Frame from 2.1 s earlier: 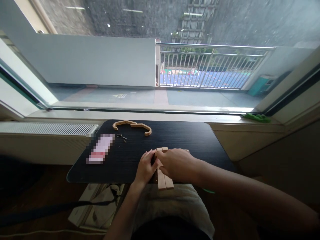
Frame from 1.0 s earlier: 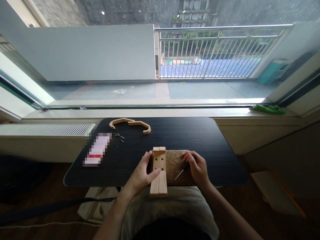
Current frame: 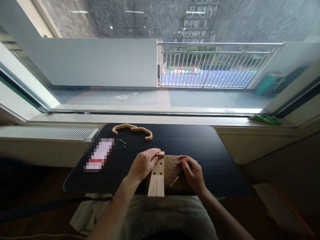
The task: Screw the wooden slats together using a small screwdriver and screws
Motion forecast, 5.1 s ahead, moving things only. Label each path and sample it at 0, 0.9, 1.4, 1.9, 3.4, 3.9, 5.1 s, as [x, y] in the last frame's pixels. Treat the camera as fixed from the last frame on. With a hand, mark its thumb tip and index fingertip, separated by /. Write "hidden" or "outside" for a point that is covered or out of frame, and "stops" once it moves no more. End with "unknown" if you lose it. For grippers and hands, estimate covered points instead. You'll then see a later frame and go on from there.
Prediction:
curved wooden slat: [143, 129] [143, 129] [147, 131] [147, 134] [167, 161] [169, 175] [172, 173]
small black-handled screwdriver: [179, 175] [180, 177] [179, 176] [179, 177] [193, 153] [187, 155] [181, 157]
left hand: [159, 156]/[163, 152] [133, 138]/[134, 134] [143, 131]/[149, 128] [145, 133]/[150, 132] [170, 151]/[167, 138] [178, 162]/[174, 149] [168, 196]/[180, 191]
right hand: [183, 161]/[180, 165] [183, 162]/[180, 165] [183, 162]/[180, 166] [183, 163]/[180, 166] [183, 151]/[185, 142] [178, 152]/[173, 147] [173, 155]/[170, 153]

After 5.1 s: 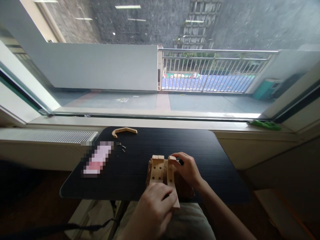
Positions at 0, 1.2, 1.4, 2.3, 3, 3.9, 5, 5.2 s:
small black-handled screwdriver: [181, 162] [175, 162] [174, 162] [173, 162] hidden hidden hidden hidden
left hand: [168, 203]/[180, 197] [161, 203]/[172, 192] [163, 203]/[174, 190] [160, 201]/[173, 188] [130, 161]/[132, 156] [117, 144]/[119, 143] [134, 145]/[133, 142] [141, 150]/[139, 148]

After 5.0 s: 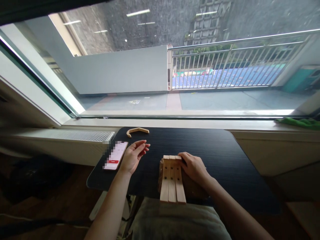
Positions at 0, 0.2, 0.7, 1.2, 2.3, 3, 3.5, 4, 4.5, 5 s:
small black-handled screwdriver: hidden hidden hidden hidden hidden [191, 154] [187, 156] [185, 156] [181, 156] [179, 157]
small metal screw: hidden [152, 151] [175, 166] hidden hidden hidden hidden hidden hidden hidden
left hand: [147, 145]/[146, 142] [154, 149]/[152, 147] [173, 165]/[174, 164] [176, 166]/[178, 166] [177, 169]/[177, 172] [179, 169]/[181, 170] [179, 169]/[180, 169] [179, 169]/[181, 169] [179, 169]/[178, 171] [178, 169]/[177, 171]
right hand: [180, 160]/[178, 158] [180, 160]/[178, 158] [178, 160]/[177, 157] [179, 160]/[177, 158] [179, 161]/[177, 157] [194, 144]/[195, 156] [188, 145]/[189, 157] [183, 145]/[186, 157] [177, 146]/[180, 158] [176, 145]/[178, 160]

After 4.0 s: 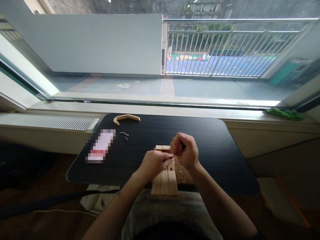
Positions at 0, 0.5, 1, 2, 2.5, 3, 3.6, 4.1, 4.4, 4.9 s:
small black-handled screwdriver: [181, 147] [176, 148] [174, 148] [174, 148] [173, 153] stops
left hand: [172, 159]/[173, 159] [171, 158]/[171, 160] [170, 159]/[170, 161] [171, 158]/[171, 161] [161, 156]/[163, 158] [159, 155]/[156, 141] [159, 153]/[158, 143] [158, 150]/[161, 149] [159, 151]/[160, 148] [154, 152]/[159, 149]
right hand: [179, 135]/[181, 148] [172, 136]/[175, 150] [171, 136]/[172, 151] [171, 146]/[161, 139] [177, 151]/[164, 141] [177, 150]/[164, 139] [175, 151]/[164, 142] [175, 149]/[167, 137] [181, 149]/[169, 137] [179, 151]/[168, 140]

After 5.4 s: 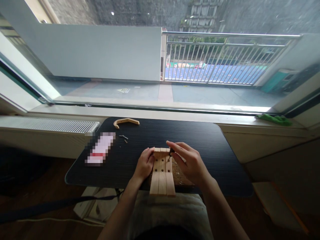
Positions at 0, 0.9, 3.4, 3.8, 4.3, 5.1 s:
left hand: [153, 155]/[158, 152] [153, 155]/[158, 153] [152, 153]/[156, 151] [165, 151]/[164, 146] [174, 151]/[174, 149] [174, 154]/[173, 155]

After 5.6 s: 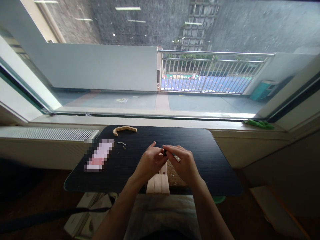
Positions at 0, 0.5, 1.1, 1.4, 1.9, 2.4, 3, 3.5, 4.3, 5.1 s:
right hand: [168, 152]/[161, 148] [168, 152]/[161, 148] [167, 152]/[161, 148] [166, 152]/[162, 149] [167, 155]/[164, 148] [169, 156]/[165, 153] [169, 156]/[165, 155] [169, 155]/[166, 154] [167, 154]/[164, 152] [168, 154]/[164, 149]

